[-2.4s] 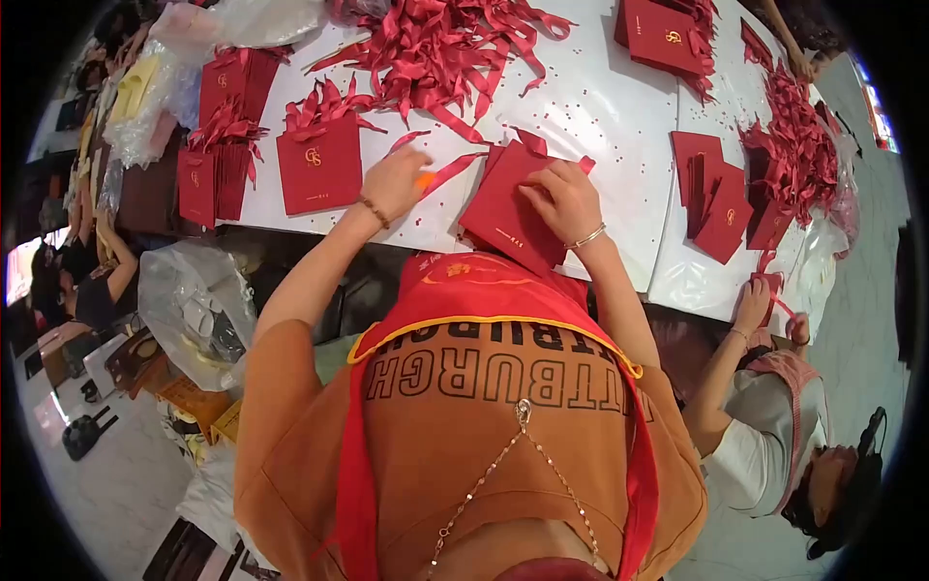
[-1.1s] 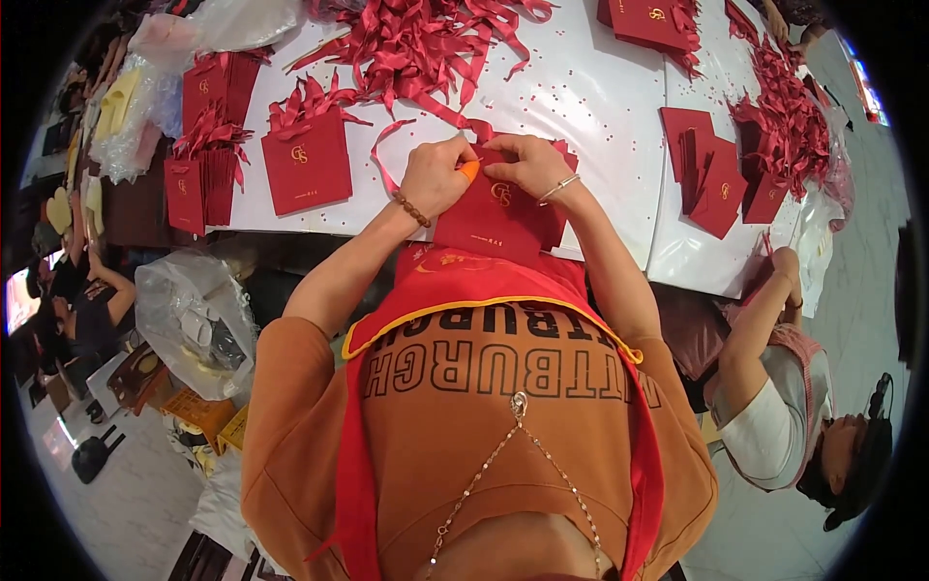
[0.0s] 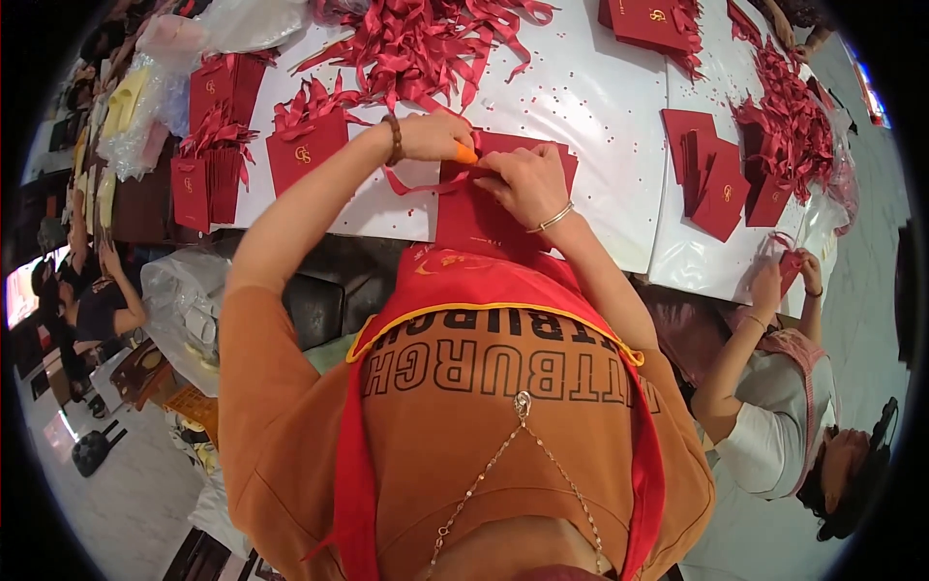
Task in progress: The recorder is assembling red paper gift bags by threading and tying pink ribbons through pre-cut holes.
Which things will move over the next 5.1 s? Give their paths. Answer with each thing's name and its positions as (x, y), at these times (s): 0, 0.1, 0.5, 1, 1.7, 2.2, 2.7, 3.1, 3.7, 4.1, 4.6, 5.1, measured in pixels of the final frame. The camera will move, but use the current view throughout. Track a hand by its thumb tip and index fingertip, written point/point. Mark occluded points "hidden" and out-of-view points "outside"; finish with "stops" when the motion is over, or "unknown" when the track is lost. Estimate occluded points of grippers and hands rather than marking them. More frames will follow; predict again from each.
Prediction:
red paper gift bag: (486, 208) (486, 207) (490, 209) (485, 206) (495, 203) (496, 205) (497, 213) (495, 199) (505, 213) stops
pink satin ribbon: (417, 189) (413, 190) (427, 188) (444, 181) (440, 185) (454, 177) (468, 185) (457, 175) (485, 133) stops
left hand: (466, 161)/(456, 163) (466, 167)/(456, 169) (485, 157)/(484, 161) (479, 124)/(480, 130) (414, 120)/(417, 113) (467, 130)/(482, 116) (499, 154)/(501, 149) (476, 150)/(478, 147) (512, 172)/(512, 165) stops
right hand: (482, 181)/(483, 169) (480, 181)/(481, 169) (492, 178)/(493, 167) (486, 178)/(482, 167) (498, 168)/(503, 153) (497, 167)/(501, 149) (502, 173)/(502, 150) (529, 175)/(540, 155) (527, 183)/(532, 165) unknown

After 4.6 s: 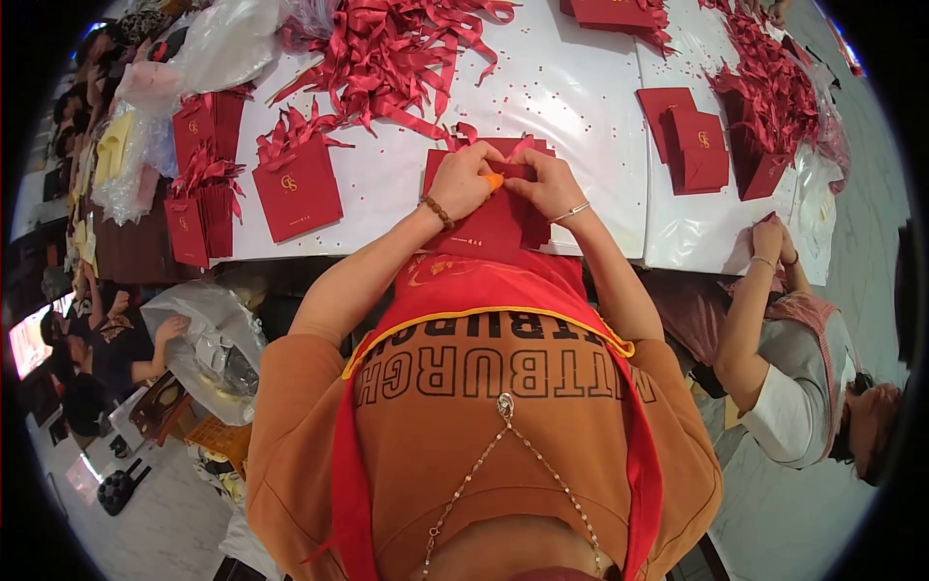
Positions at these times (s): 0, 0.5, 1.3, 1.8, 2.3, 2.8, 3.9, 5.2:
red paper gift bag: (491, 218) (490, 218) (494, 214) (475, 206) (470, 205) (471, 209) (461, 210) (437, 208)
pink satin ribbon: (462, 138) (458, 141) (456, 140) (460, 206) (454, 205) (453, 207) (453, 196) (432, 147)
left hand: (495, 179)/(498, 163) (493, 180)/(497, 164) (495, 175)/(497, 160) (478, 154)/(467, 153) (481, 162)/(475, 167) (487, 162)/(481, 168) (445, 128)/(450, 126) (425, 162)/(409, 143)
right hand: (508, 184)/(512, 167) (509, 187)/(507, 170) (511, 181)/(506, 164) (502, 183)/(497, 167) (499, 181)/(495, 167) (500, 186)/(494, 172) (497, 187)/(497, 177) (466, 159)/(476, 146)

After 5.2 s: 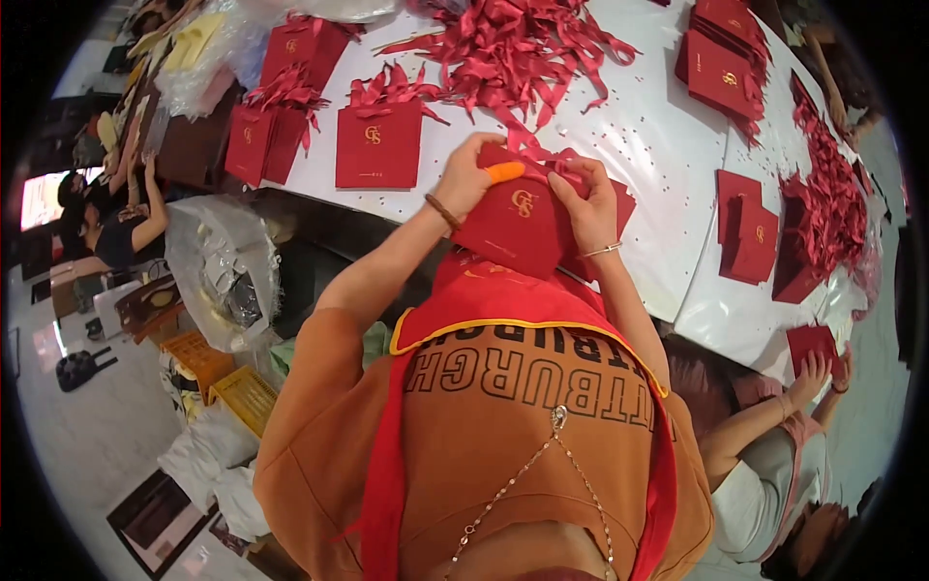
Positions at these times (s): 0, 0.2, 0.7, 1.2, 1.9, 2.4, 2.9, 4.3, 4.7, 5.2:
red paper gift bag: (515, 212) (394, 157) (376, 141) stops
red paper gift bag: (621, 211) (621, 211) (562, 215) (563, 216) (566, 223) (568, 224) (565, 225) (557, 214) (563, 215) (557, 221)
pink satin ribbon: (534, 154) (393, 95) (376, 92) (380, 90) (380, 90) (380, 90) (380, 90) hidden hidden hidden
pink satin ribbon: hidden hidden hidden (527, 122) (483, 147) (484, 147) (483, 146) (503, 202) (513, 187) (525, 191)
left hand: (515, 165)/(503, 141) (382, 118)/(374, 103) (350, 97)/(335, 90) (528, 149)/(529, 142) (550, 180)/(549, 176) (548, 183)/(551, 178) (550, 180)/(548, 176) (526, 109)/(520, 112) (472, 131)/(463, 124) (546, 155)/(556, 150)
right hand: (556, 176)/(568, 168) (559, 179)/(560, 162) (590, 189)/(596, 176) (567, 205)/(581, 177) (560, 192)/(569, 174) (562, 191)/(567, 173) (561, 192)/(563, 173) (562, 197)/(568, 186) (568, 187)/(573, 174) (559, 191)/(567, 180)

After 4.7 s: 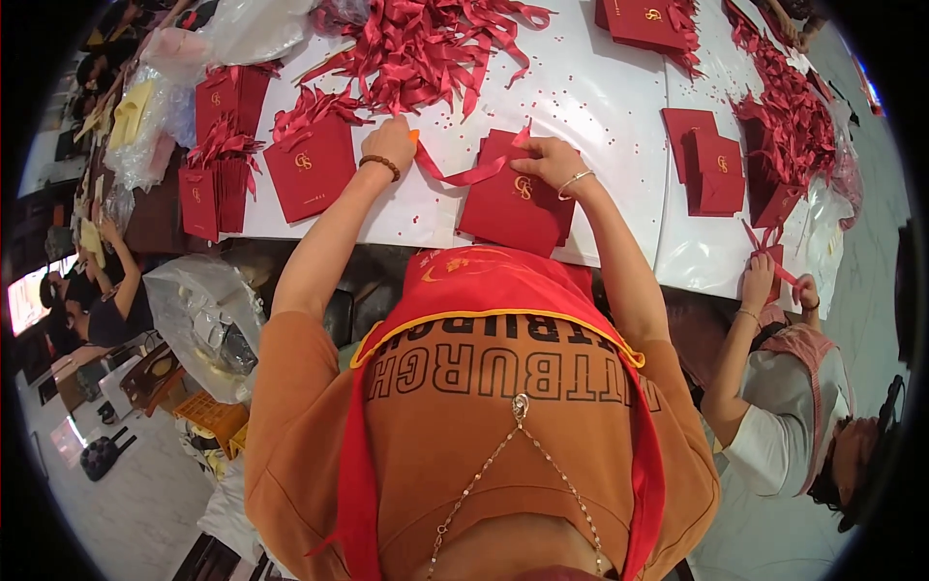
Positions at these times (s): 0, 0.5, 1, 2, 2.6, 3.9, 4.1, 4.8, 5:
red paper gift bag: (514, 195) (508, 202) (507, 202) (510, 210) (511, 212) (507, 213) (509, 214) (491, 206) (493, 204)
pink satin ribbon: (462, 177) (470, 179) (462, 191) (504, 136) (502, 138) (500, 138) (500, 138) (475, 196) (482, 192)
left hand: (409, 133)/(400, 128) (483, 139)/(492, 132) (500, 155)/(505, 148) (523, 169)/(528, 160) (521, 170)/(528, 160) (524, 176)/(528, 166) (527, 176)/(530, 169) (511, 169)/(505, 174) (511, 157)/(517, 164)
right hand: (514, 165)/(518, 150) (505, 171)/(513, 159) (535, 182)/(544, 161) (536, 183)/(542, 167) (537, 181)/(542, 169) (536, 181)/(543, 172) (536, 185)/(543, 177) (525, 183)/(526, 173) (527, 184)/(528, 174)

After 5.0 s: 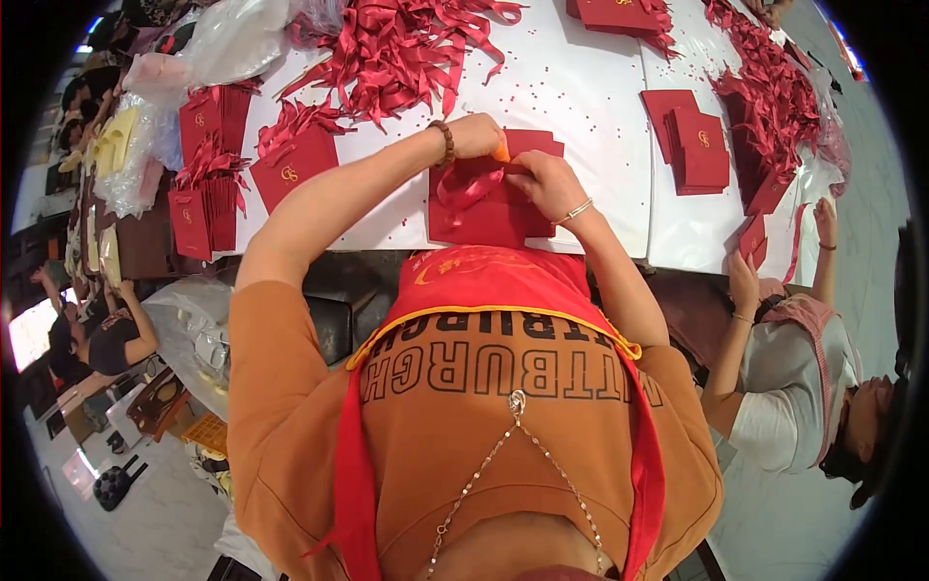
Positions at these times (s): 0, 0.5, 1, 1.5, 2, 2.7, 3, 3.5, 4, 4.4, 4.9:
red paper gift bag: (479, 200) (473, 201) (458, 185) (508, 177) (500, 191) (500, 194) (500, 197) (502, 202) stops
pink satin ribbon: (467, 190) (468, 189) (495, 164) (492, 104) hidden hidden hidden hidden hidden hidden hidden
pink satin ribbon: hidden hidden hidden hidden (445, 98) (400, 110) (422, 143) (407, 144) stops
left hand: (493, 153)/(500, 159) (493, 113)/(492, 117) (435, 62)/(454, 60) (478, 144)/(468, 128) (446, 115)/(435, 114) (321, 105)/(337, 68) (436, 111)/(448, 105) (486, 163)/(488, 156) (482, 163)/(480, 160) (489, 167)/(486, 157) (479, 173)/(478, 166)
right hand: (511, 178)/(512, 167) (506, 183)/(509, 168) (513, 194)/(514, 176) (583, 131)/(579, 130) (509, 164)/(511, 152) (500, 164)/(502, 147) (497, 164)/(498, 147) (498, 168)/(499, 148) (500, 169)/(501, 148) (497, 157)/(499, 159) (497, 159)/(501, 160)

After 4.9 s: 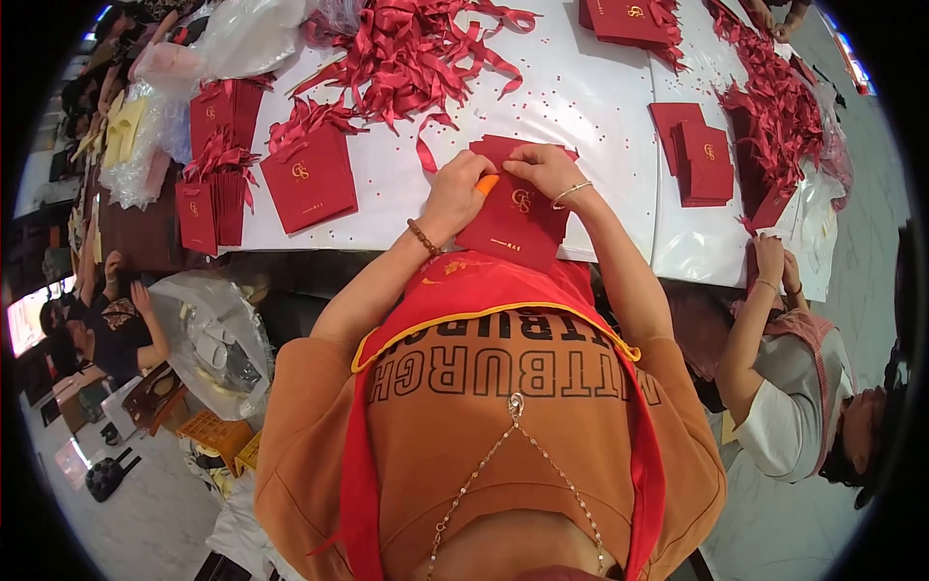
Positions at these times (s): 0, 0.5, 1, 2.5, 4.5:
red paper gift bag: (514, 211) (513, 209) (510, 210) (502, 216) (496, 204)
pink satin ribbon: (424, 147) (425, 147) (428, 146) (474, 190) (467, 177)
left hand: (490, 179)/(489, 171) (495, 177)/(491, 167) (489, 172)/(493, 169) (484, 160)/(476, 156) (493, 133)/(496, 126)
right hand: (508, 165)/(511, 167) (507, 164)/(510, 166) (508, 180)/(509, 159) (502, 188)/(503, 172) (530, 192)/(539, 171)

